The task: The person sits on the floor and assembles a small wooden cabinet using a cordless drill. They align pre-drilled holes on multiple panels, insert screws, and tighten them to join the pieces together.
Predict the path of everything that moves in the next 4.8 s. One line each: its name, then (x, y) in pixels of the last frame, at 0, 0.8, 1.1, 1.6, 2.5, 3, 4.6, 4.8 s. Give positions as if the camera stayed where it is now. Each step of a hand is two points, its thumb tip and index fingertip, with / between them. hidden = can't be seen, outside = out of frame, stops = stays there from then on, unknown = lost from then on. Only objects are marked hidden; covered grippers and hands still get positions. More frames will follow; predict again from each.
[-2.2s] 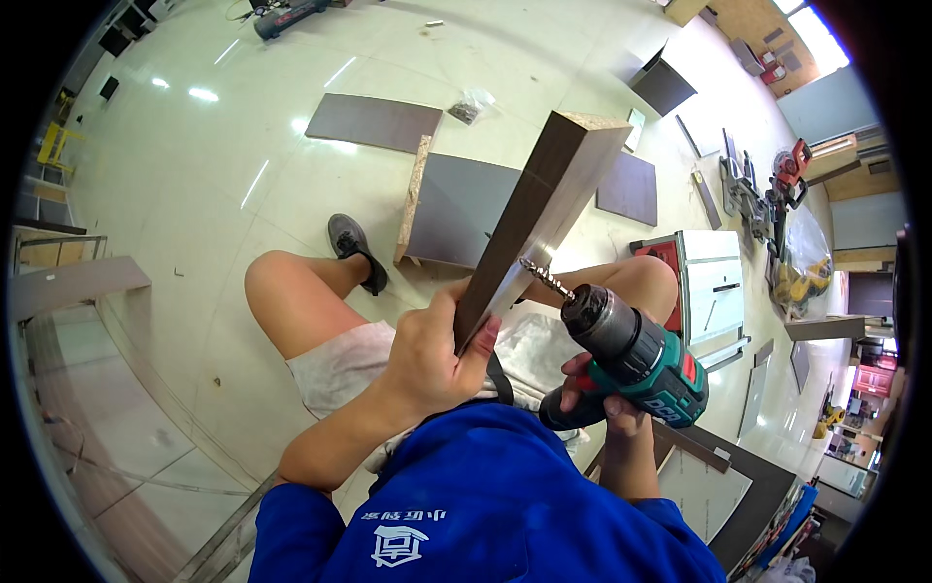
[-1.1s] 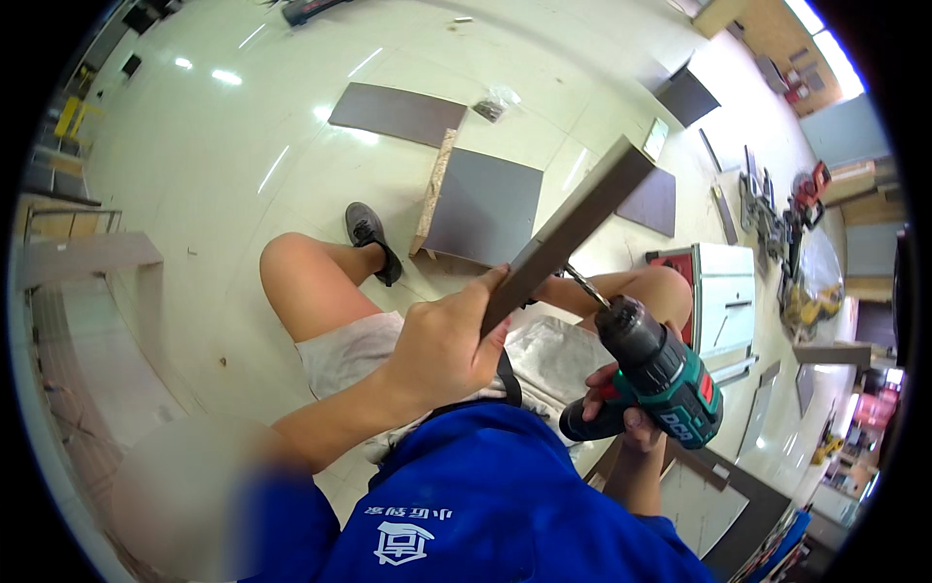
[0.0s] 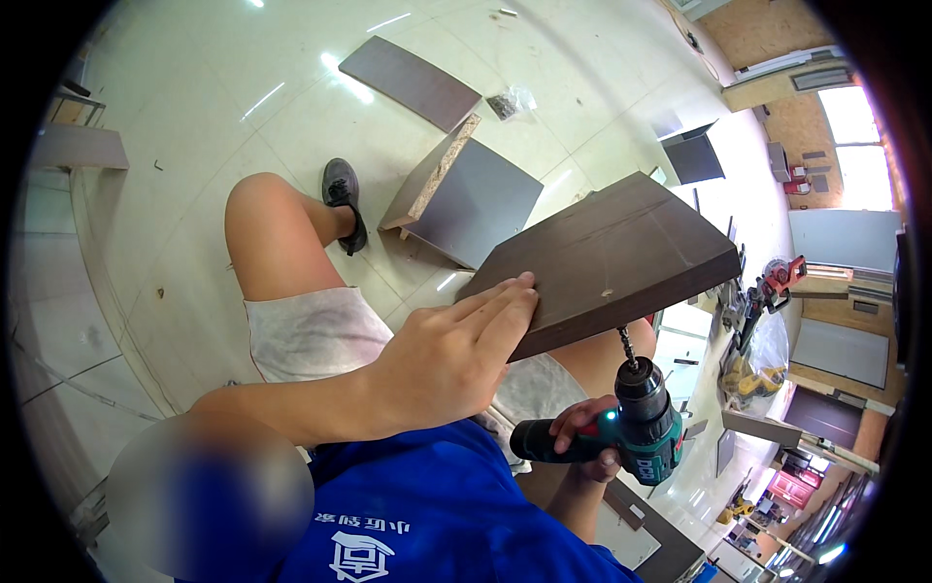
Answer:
teal cordless drill: (635, 427) (633, 416) (621, 388) (589, 277) (535, 250) (577, 287) hidden hidden
square brown panel with drilled holes: (604, 258) (597, 254) (523, 199) (495, 135) (406, 63) (401, 60) (533, 211) (527, 219)
brown side panel with raw chipboard end: (430, 173) (430, 173) (430, 173) (430, 173) (430, 173) (430, 173) (409, 156) (405, 158)
right hand: (608, 452)/(588, 417) (602, 467)/(595, 378) (587, 412)/(577, 362) (577, 268)/(582, 267) (533, 239)/(523, 234) (562, 295)/(568, 250) (604, 283)/(594, 273) (599, 281)/(589, 273)

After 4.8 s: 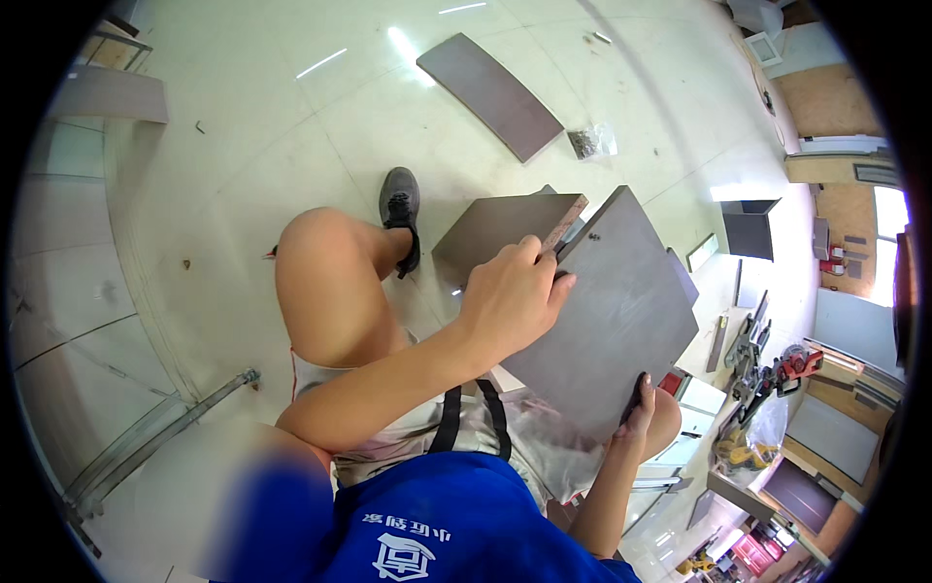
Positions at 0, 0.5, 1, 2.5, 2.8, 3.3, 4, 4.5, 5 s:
square brown panel with drilled holes: (604, 313) (595, 307) (592, 307) (651, 353) (611, 293) (470, 157) (479, 192) (322, 167) (311, 193)
left hand: (569, 280)/(546, 271) (551, 278)/(536, 253) (543, 276)/(531, 252) (544, 365)/(558, 319) (535, 349)/(537, 298) (385, 210)/(430, 188) (358, 255)/(409, 216) (241, 250)/(280, 206) (243, 260)/(273, 225)
right hand: (647, 375)/(637, 360) (637, 368)/(625, 354) (634, 366)/(621, 354) (619, 446)/(629, 414) (585, 502)/(612, 450) (528, 461)/(533, 459) (620, 411)/(618, 403) (543, 342)/(538, 328) (521, 328)/(521, 313)

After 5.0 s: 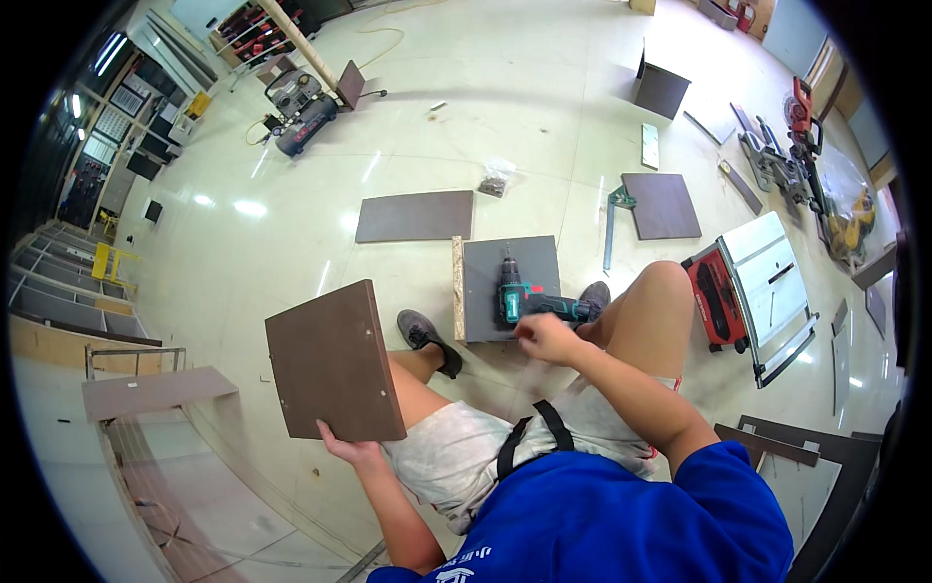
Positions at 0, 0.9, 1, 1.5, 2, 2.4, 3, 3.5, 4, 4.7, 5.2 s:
square brown panel with drilled holes: (332, 364) (327, 365) (330, 364) (329, 370) (330, 369) (329, 363) (326, 367) (374, 330) (504, 299) (603, 312) (592, 315)
left hand: (317, 420)/(325, 394) (307, 418)/(316, 398) (308, 417)/(317, 397) (308, 418)/(318, 396) (310, 421)/(319, 402) (308, 417)/(317, 399) (306, 418)/(317, 400) (338, 397)/(351, 373) (437, 345)/(462, 326) (539, 351)/(567, 338) (543, 359)/(557, 341)
right hand: (526, 343)/(520, 334) (542, 316)/(545, 294) (545, 314)/(545, 296) (540, 319)/(544, 295) (542, 317)/(545, 299) (540, 319)/(545, 295) (602, 271)/(609, 245) (614, 281)/(614, 273) (676, 303)/(701, 285) (685, 335)/(684, 321) (707, 334)/(677, 310)

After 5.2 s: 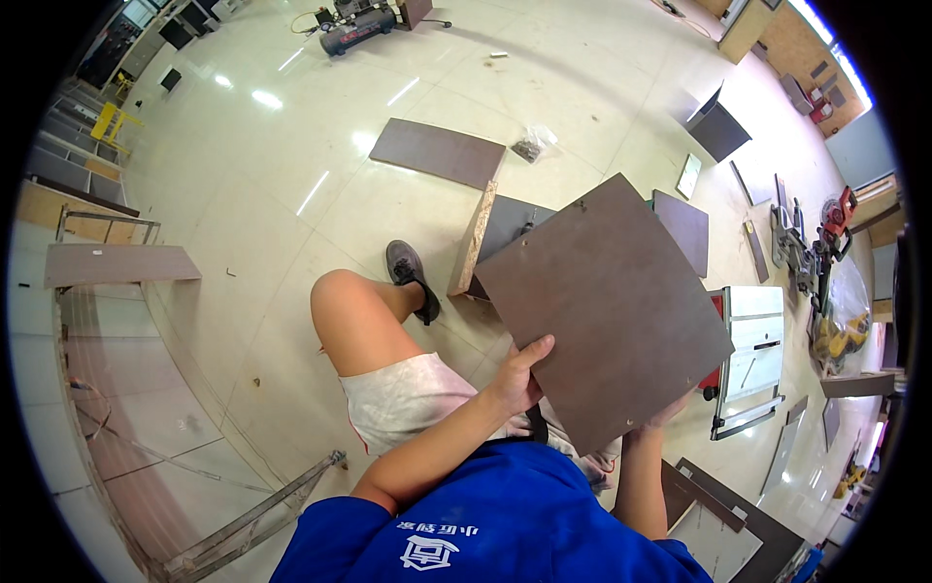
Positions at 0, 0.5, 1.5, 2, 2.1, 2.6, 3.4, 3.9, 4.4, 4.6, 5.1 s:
square brown panel with drilled holes: (604, 310) (449, 218) (306, 198) (358, 172) (361, 166) (358, 183) (369, 179) (383, 191) (355, 181) (358, 183) (378, 162)
long brown side panel: (437, 152) (437, 152) (437, 152) (437, 152) (437, 152) (437, 152) (436, 160) (427, 163) (418, 172) (433, 172) (458, 201)
brown side panel with raw chipboard end: (472, 239) (472, 239) (472, 239) (473, 251) (466, 258) (463, 246) stops
left hand: (548, 338)/(564, 323) (338, 275)/(358, 250) (268, 220)/(279, 221) (310, 192)/(314, 190) (309, 191)/(323, 183) (305, 207)/(318, 200) (361, 202)/(325, 203) (330, 205)/(343, 214) (317, 197)/(326, 202) (329, 199)/(310, 209) (371, 181)/(333, 181)
right hand: (700, 371)/(680, 337) (577, 273)/(574, 259) (491, 163)/(496, 147) (489, 228)/(464, 203) (485, 238)/(466, 217) (481, 152)/(472, 152) (493, 168)/(501, 155) (475, 194)/(484, 187) (450, 206)/(469, 174) (468, 201)/(476, 169) (469, 210)/(477, 193)

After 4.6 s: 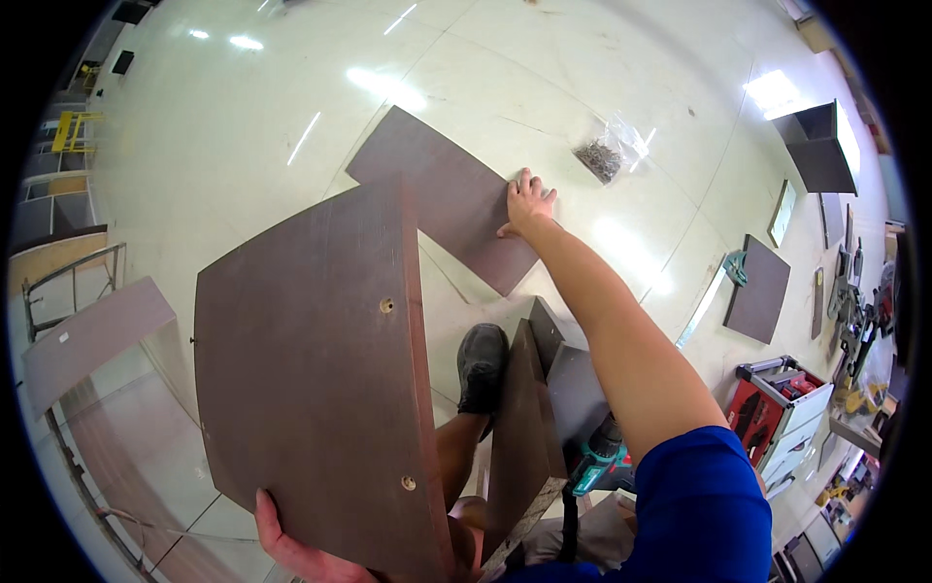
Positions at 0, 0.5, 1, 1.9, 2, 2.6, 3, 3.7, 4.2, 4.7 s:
teal cordless drill: (600, 459) (600, 459) (600, 459) (600, 459) (600, 459) (600, 459) (600, 459) (581, 441) (568, 451) (568, 451)
square brown panel with drilled holes: (317, 379) (342, 376) (345, 370) (318, 373) (315, 376) (271, 321) (271, 334) (320, 366) (295, 370) (283, 330)
long brown side panel: (449, 197) (490, 252) (500, 282) (774, 385) (770, 389) (677, 384) (677, 435) (702, 522) (702, 522) (652, 370)
left hand: (288, 511)/(261, 475) (351, 515)/(277, 484) (327, 514)/(274, 483) (263, 447)/(275, 411) (262, 448)/(273, 409) (231, 411)/(235, 384) (226, 417)/(226, 388) (268, 441)/(272, 403) (251, 447)/(250, 409) (233, 448)/(233, 418)
right hand: (503, 237)/(516, 181) (505, 253)/(515, 220) (472, 261)/(480, 239) (765, 382)/(772, 380) (755, 384)/(759, 385) (648, 397)/(653, 390) (671, 397)/(673, 383) (581, 450)/(598, 428) (645, 429)/(655, 410) (646, 368)/(667, 364)

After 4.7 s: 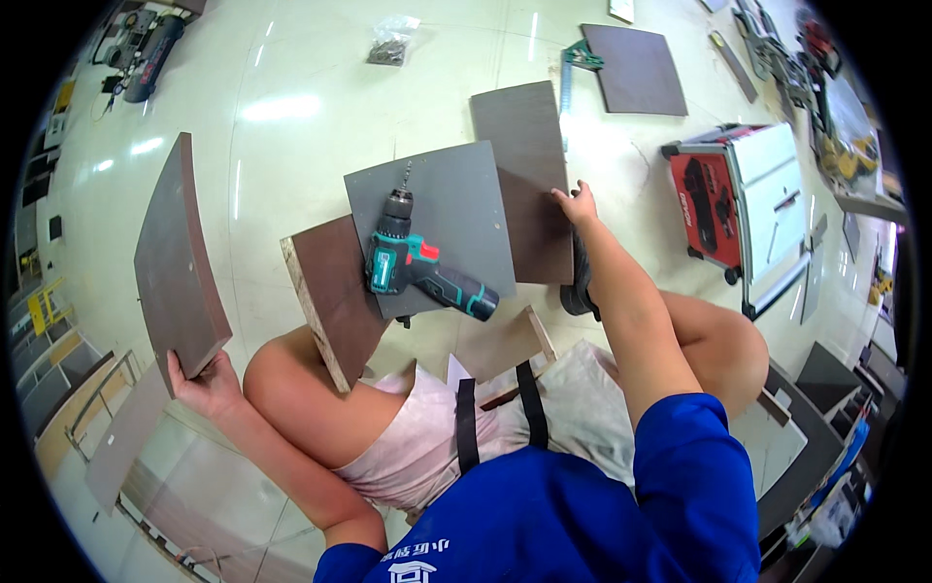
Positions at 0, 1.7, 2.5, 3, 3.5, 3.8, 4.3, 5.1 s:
square brown panel with drilled holes: (178, 262) (181, 389) (184, 384) (334, 319) (525, 217) (573, 169) (555, 164) (559, 160)
long brown side panel: (530, 178) (525, 300) (527, 247) (546, 282) stops
brown side panel with raw chipboard end: (332, 299) (332, 299) (332, 299) (332, 299) (332, 299) (339, 262) (338, 249) (338, 234)
left hand: (168, 352)/(169, 336) (198, 436)/(191, 402) (194, 445)/(189, 411) (255, 399)/(275, 350) (380, 419)/(360, 386) (365, 290)/(351, 265) (363, 292)/(347, 250) (361, 268)/(351, 239)
right hand: (552, 191)/(581, 181) (535, 234)/(523, 207) (558, 206)/(554, 214) (628, 206)/(596, 170) (687, 276)/(668, 240) (727, 229)/(709, 197) (710, 213)/(695, 188) (714, 204)/(698, 184)

